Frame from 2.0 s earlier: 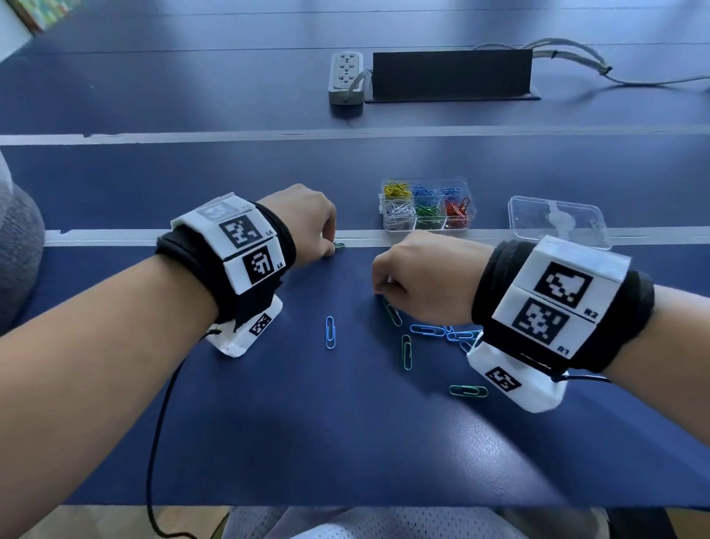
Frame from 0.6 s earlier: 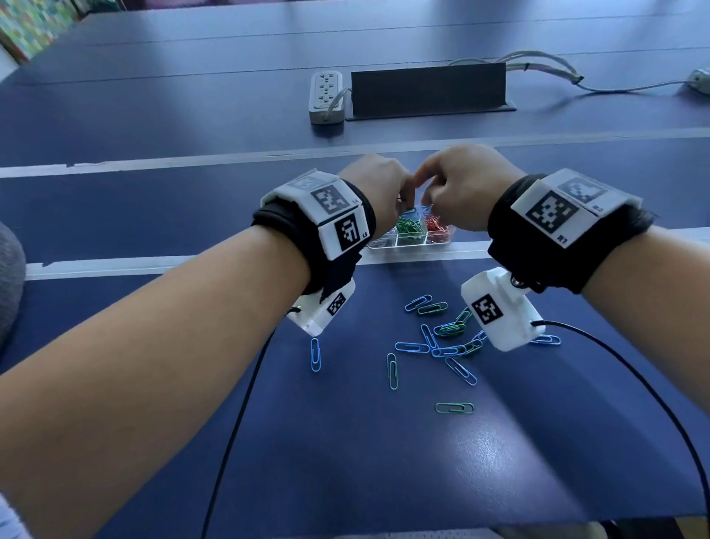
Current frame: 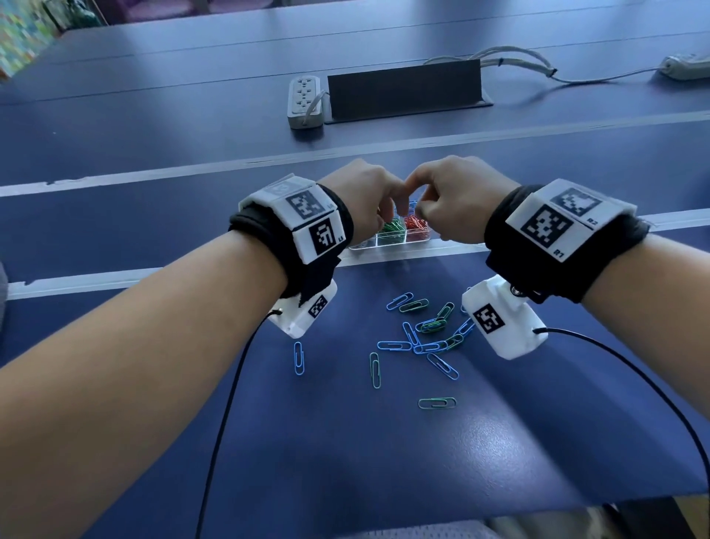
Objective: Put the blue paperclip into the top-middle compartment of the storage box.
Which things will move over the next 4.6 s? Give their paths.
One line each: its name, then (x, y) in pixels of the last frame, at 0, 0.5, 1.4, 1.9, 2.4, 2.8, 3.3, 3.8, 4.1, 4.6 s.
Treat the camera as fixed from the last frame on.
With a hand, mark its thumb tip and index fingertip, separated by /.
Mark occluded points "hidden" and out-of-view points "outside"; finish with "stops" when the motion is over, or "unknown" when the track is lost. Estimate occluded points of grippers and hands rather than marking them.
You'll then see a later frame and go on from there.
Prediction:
blue paperclip: (298, 358) (298, 358) (298, 358) (299, 361) (309, 357) (335, 325) (337, 331) hidden hidden hidden
blue paperclip: (515, 333) (515, 333) (515, 333) (515, 333) (515, 333) (515, 333) (515, 333) (515, 333) (515, 333) (494, 332)
left hand: (375, 214)/(406, 210) (361, 214)/(388, 225) (373, 309)/(377, 309) (317, 352)/(322, 352) (310, 354)/(308, 354) (336, 330)/(341, 322) (336, 328)/(324, 330) (372, 306)/(391, 306) (401, 309)/(398, 310) (413, 326)/(405, 322)
right hand: (426, 199)/(399, 193) (417, 211)/(398, 197) (469, 285)/(433, 295) (482, 308)/(461, 315) (475, 300)/(473, 299) (527, 303)/(504, 314) (501, 337)/(514, 335) (499, 309)/(518, 311) (500, 295)/(485, 294) (498, 336)/(505, 334)

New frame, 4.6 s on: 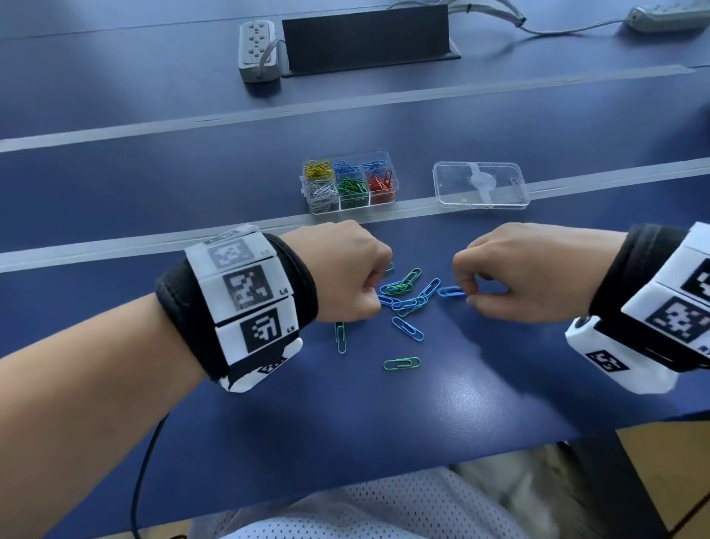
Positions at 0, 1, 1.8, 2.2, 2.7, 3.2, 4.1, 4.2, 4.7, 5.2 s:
blue paperclip: (429, 289) (429, 289) (429, 289) (429, 289) (435, 283) (449, 269) hidden hidden hidden hidden
left hand: (377, 291)/(369, 287) (363, 253)/(363, 273) (378, 291)/(373, 291) (363, 269)/(347, 265) (369, 284)/(362, 281) (361, 279)/(352, 281) (372, 253)/(357, 251) (370, 260)/(364, 252) (363, 265)/(346, 261) (335, 206)/(339, 205)
right hand: (460, 296)/(467, 294) (455, 251)/(433, 257) (456, 258)/(457, 276) (421, 291)/(399, 285) (418, 287)/(412, 279) (427, 275)/(429, 272) (368, 288)/(385, 281) (371, 279)/(385, 281) (364, 138)/(394, 162) (365, 161)/(365, 150)

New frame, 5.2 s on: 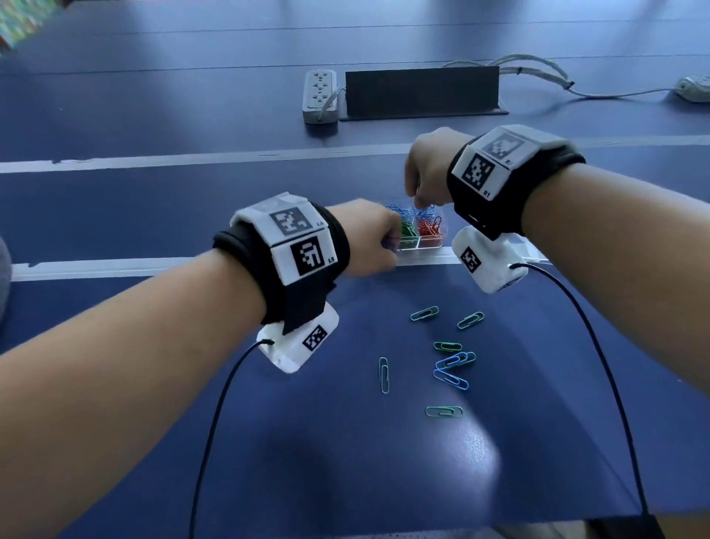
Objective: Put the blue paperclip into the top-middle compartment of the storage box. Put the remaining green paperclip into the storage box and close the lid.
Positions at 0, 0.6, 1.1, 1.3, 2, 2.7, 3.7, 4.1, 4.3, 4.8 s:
blue paperclip: (450, 379) (450, 379) (450, 379) (450, 379) (450, 379) (450, 379) (450, 379) (456, 383) (455, 378) (408, 206)
blue paperclip: (451, 361) (451, 361) (451, 361) (451, 361) (451, 361) (451, 361) (447, 366) (460, 305) (466, 276) hidden
left hand: (389, 248)/(393, 248) (397, 188)/(408, 194) (401, 187)/(429, 193) (393, 189)/(424, 189) (380, 208)/(384, 191) (391, 240)/(382, 189) (446, 358)/(445, 359) (460, 376)/(462, 369) (449, 365)/(449, 369) (405, 197)/(419, 195)
right hand: (418, 206)/(417, 196) (438, 178)/(417, 182) (421, 211)/(426, 207) (409, 218)/(409, 199) (403, 212)/(419, 220) (413, 187)/(403, 193) (446, 360)/(428, 357) (476, 329)/(484, 350) (465, 265)/(456, 272) (427, 188)/(422, 190)

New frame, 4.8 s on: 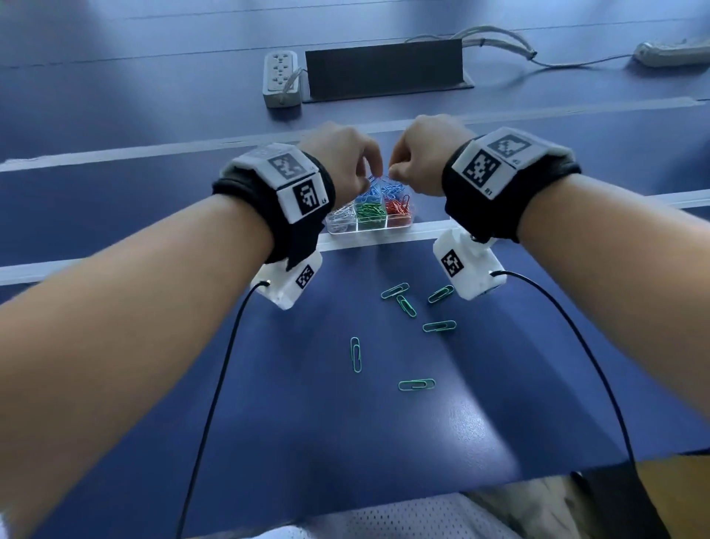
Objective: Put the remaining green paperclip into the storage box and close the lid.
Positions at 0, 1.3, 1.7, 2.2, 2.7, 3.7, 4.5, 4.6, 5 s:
left hand: (367, 174)/(382, 171) (407, 292)/(412, 275) (396, 263)/(409, 266) (413, 297)/(425, 286) (395, 289)/(425, 289) (354, 361)/(366, 351) (343, 204)/(358, 196) (359, 195)/(371, 187) (366, 197)/(392, 186)
right hand: (390, 164)/(387, 167) (440, 301)/(442, 306) (441, 292)/(415, 296) (427, 331)/(415, 323) (429, 328)/(398, 332) (404, 279)/(380, 284) (385, 158)/(349, 172) (400, 160)/(365, 173) (413, 180)/(382, 179)

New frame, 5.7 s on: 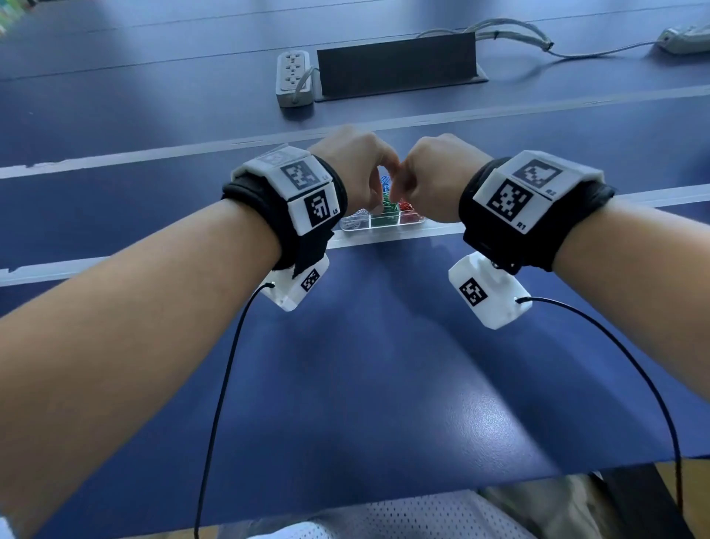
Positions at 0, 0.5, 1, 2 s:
clear plastic lid: (507, 207) (507, 207) (508, 204) (374, 192)
left hand: (373, 203)/(402, 189) (373, 184)/(388, 165) (346, 238)/(332, 163) (355, 233)/(342, 178)
right hand: (407, 189)/(390, 199) (441, 167)/(409, 184) (521, 240)/(507, 186) (385, 214)/(376, 168)

